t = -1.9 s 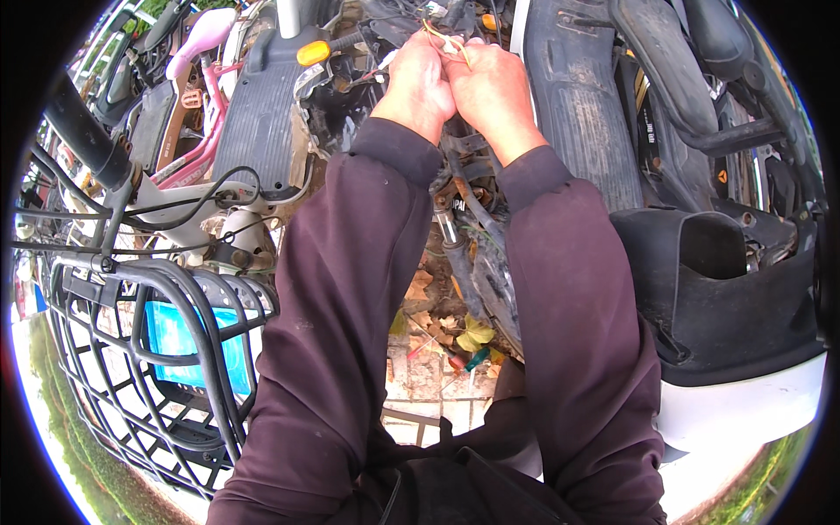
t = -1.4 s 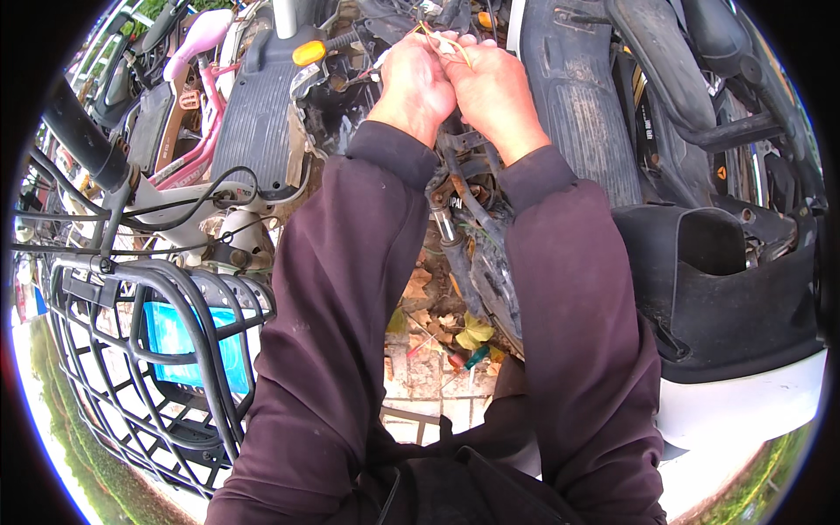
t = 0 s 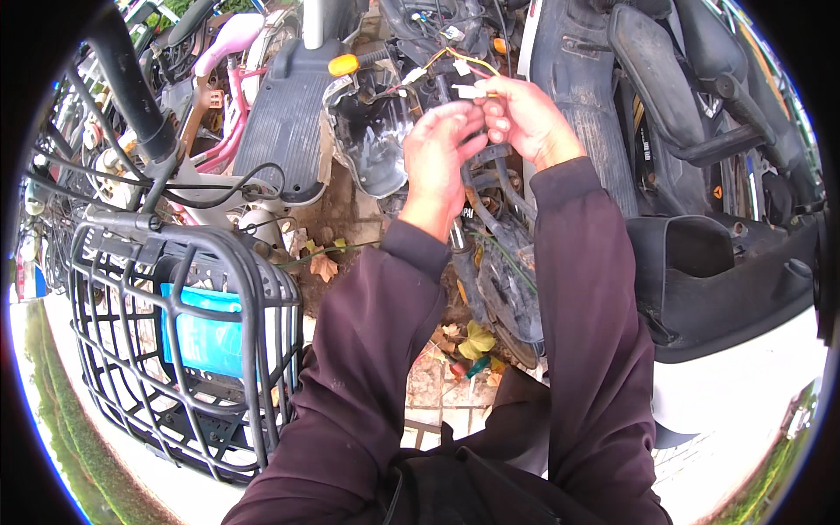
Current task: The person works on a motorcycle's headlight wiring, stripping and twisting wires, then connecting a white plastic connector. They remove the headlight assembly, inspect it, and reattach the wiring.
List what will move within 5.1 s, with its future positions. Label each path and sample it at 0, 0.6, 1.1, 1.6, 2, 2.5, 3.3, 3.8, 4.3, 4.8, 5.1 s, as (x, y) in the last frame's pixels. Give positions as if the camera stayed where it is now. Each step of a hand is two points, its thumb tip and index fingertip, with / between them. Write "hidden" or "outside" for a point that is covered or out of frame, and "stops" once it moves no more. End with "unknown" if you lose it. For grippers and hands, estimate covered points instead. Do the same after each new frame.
yellow and red wire harness with white connectors: (470, 66) (475, 66) (474, 74) (477, 77) (436, 72) (458, 81) (468, 72) (470, 73) (469, 74) (473, 73) (476, 65)
left hand: (455, 117)/(467, 109) (495, 274)/(511, 275) (476, 250)/(492, 241) (439, 241)/(456, 228) (405, 232)/(419, 218) (412, 236)/(427, 222) (417, 236)/(433, 222) stops
right hand: (480, 84)/(479, 95) (503, 92)/(493, 96) (503, 115)/(484, 114) (490, 115)/(477, 107) (419, 101)/(408, 103) (472, 70)/(485, 66) (452, 99)/(468, 91) (481, 99)/(472, 93) (483, 103)/(472, 100) (484, 100)/(475, 100) (496, 83)/(493, 83)

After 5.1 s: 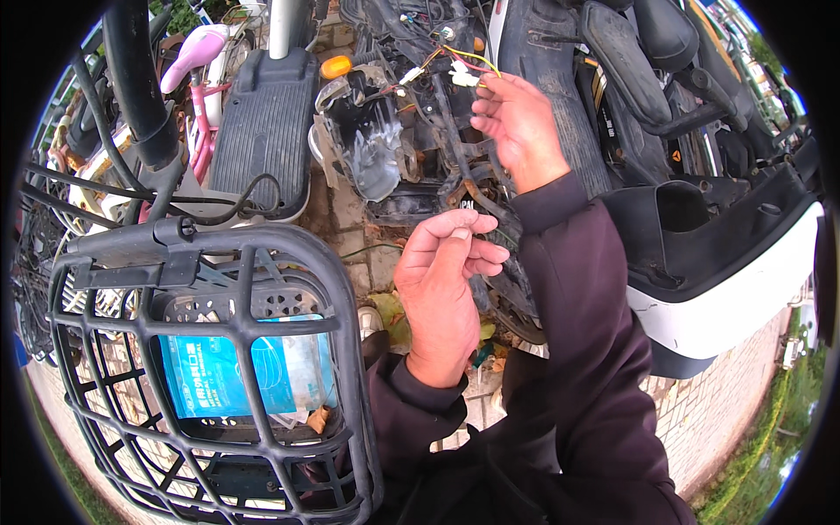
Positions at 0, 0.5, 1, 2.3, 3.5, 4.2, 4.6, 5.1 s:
yellow and red wire harness with white connectors: (469, 63) (466, 73) (467, 73) (459, 77) (459, 77) (448, 65) stops
broken headlight assembly: (364, 136) (364, 136) (364, 136) (359, 169) (403, 193) (400, 187) (404, 190) (412, 190)
bulb socket with short wires and white plug: (398, 84) (398, 84) (398, 84) (407, 88) (417, 94) (411, 84) (410, 81) (424, 82)
left hand: (458, 229)/(471, 215) (461, 230)/(473, 217) (464, 234)/(473, 220) (419, 232)/(434, 210) (414, 95)/(414, 92) (418, 89)/(414, 79) (411, 80)/(420, 84) (422, 82)/(432, 89)
right hand: (490, 80)/(485, 80) (483, 97)/(481, 100) (487, 95)/(484, 96) (382, 115)/(378, 105) (415, 131)/(401, 130) (441, 83)/(429, 78) (440, 79)/(426, 72) (445, 74)/(431, 74)

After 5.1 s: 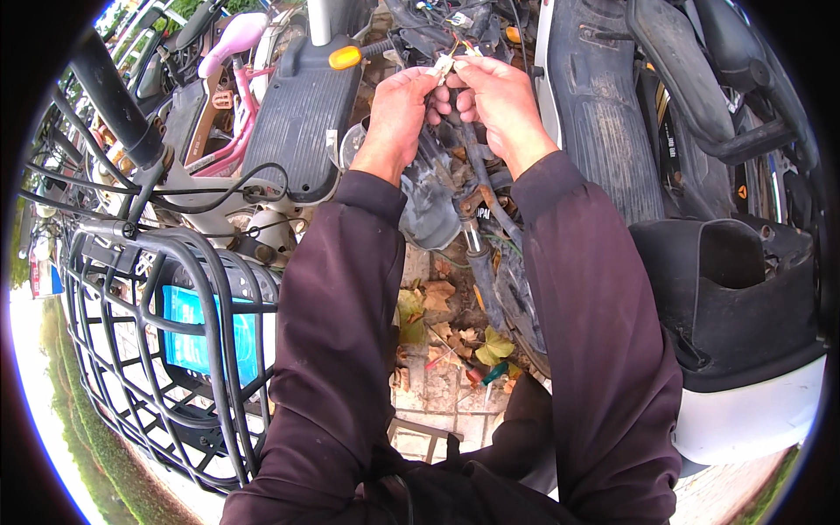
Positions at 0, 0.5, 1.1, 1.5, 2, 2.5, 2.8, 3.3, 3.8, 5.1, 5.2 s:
left hand: (435, 74)/(447, 81) (452, 64)/(452, 72) (445, 62)/(453, 71) (442, 64)/(450, 73) (440, 66)/(449, 78) (435, 71)/(453, 76) (433, 71)/(455, 76) (422, 74)/(442, 80) (442, 85)/(448, 87) (451, 66)/(456, 75) (450, 66)/(456, 75)

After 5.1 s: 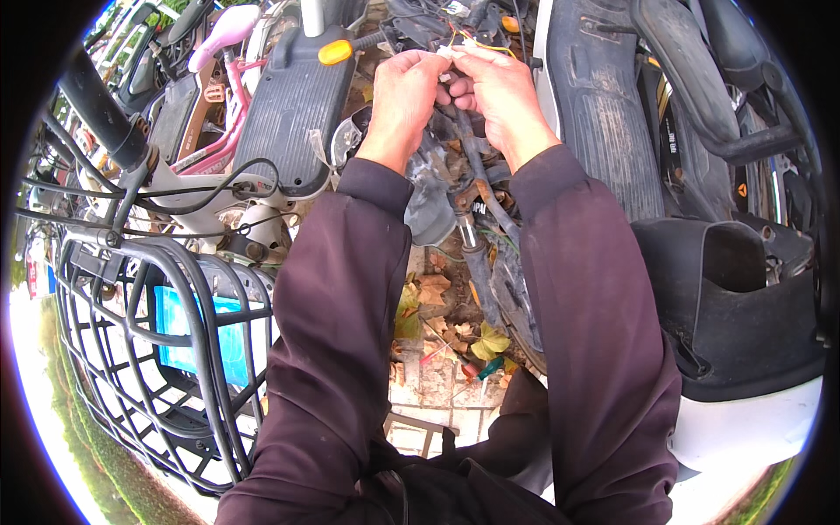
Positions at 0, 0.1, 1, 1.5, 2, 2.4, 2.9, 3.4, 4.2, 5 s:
yellow and red wire harness with white connectors: (469, 45) (470, 43) (487, 47) (483, 47) (472, 43) (468, 44) (461, 39) (447, 41) (457, 37) (453, 38)
bulb socket with short wires and white plug: hidden hidden (437, 69) (433, 70) (431, 72) (434, 72) (430, 72) (419, 61) (432, 61) (427, 65)
left hand: (447, 56)/(452, 65) (446, 56)/(452, 65) (437, 55)/(446, 71) (433, 57)/(446, 72) (425, 56)/(441, 68) (424, 61)/(439, 70) (422, 63)/(438, 68) (403, 59)/(418, 64) (428, 52)/(439, 59) (428, 54)/(437, 64)
right hand: (456, 52)/(445, 52) (453, 53)/(444, 52) (446, 48)/(448, 52) (447, 44)/(444, 50) (448, 46)/(441, 55) (450, 47)/(451, 52) (445, 42)/(452, 49) (440, 42)/(438, 50) (445, 36)/(437, 49) (448, 48)/(442, 49)

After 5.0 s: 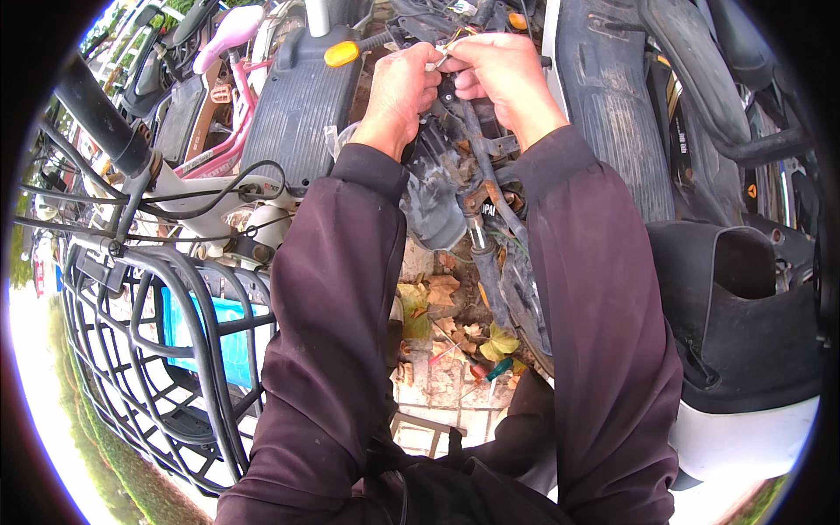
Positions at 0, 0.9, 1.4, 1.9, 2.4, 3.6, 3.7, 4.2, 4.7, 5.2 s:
yellow and red wire harness with white connectors: (459, 37) hidden hidden hidden hidden (512, 42) (510, 42) (513, 41) (493, 33) (482, 41)
bulb socket with short wires and white plug: (433, 64) hidden hidden hidden hidden hidden hidden hidden (418, 89) (387, 103)
left hand: (434, 53)/(444, 64) (440, 54)/(440, 63) (444, 55)/(449, 68) (442, 50)/(446, 65) (437, 46)/(438, 64) (442, 49)/(450, 60) (442, 53)/(448, 65) (441, 53)/(448, 61) (422, 67)/(424, 77) (370, 104)/(385, 110)
right hand: (454, 47)/(448, 48) (448, 59)/(449, 44) (453, 58)/(447, 45) (453, 56)/(448, 33) (447, 58)/(451, 53) (450, 48)/(448, 53) (449, 48)/(449, 53) (449, 46)/(445, 52) (479, 32)/(471, 39) (464, 41)/(455, 55)

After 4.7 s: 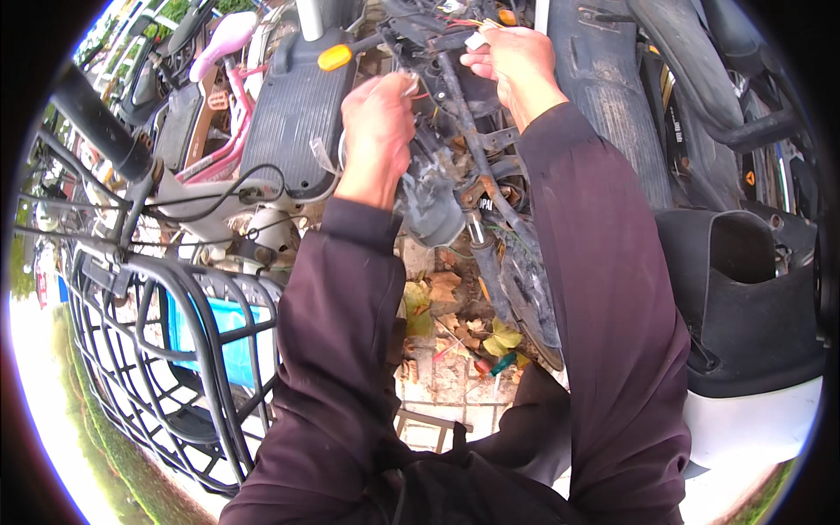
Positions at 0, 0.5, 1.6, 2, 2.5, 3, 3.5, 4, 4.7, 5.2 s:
yellow and red wire harness with white connectors: (478, 30) (467, 38) (455, 151) hidden hidden hidden hidden hidden hidden hidden
broken headlight assembly: (420, 188) (412, 196) (433, 370) (464, 424) (476, 395) (506, 396) (526, 402) (542, 402) (556, 391) (534, 377)
bulb socket with short wires and white plug: (411, 88) (380, 103) (452, 313) (478, 394) (475, 361) (509, 331) (534, 344) (540, 337) (521, 338) (446, 280)
left hand: (413, 67)/(416, 76) (364, 104)/(379, 110) (491, 432)/(523, 434) (494, 385)/(528, 376) (499, 353)/(527, 334) (525, 351)/(545, 306) (494, 315)/(497, 308) (516, 358)/(504, 345) (506, 343)/(502, 350) (435, 288)/(437, 294)
right hand: (469, 29)/(462, 37) (454, 40)/(447, 53) (488, 394)/(477, 379) (508, 424)/(508, 414) (504, 412)/(504, 397) (512, 421)/(504, 408) (548, 404)/(551, 366) (549, 405)/(555, 376) (573, 369)/(571, 345) (594, 389)/(597, 360)

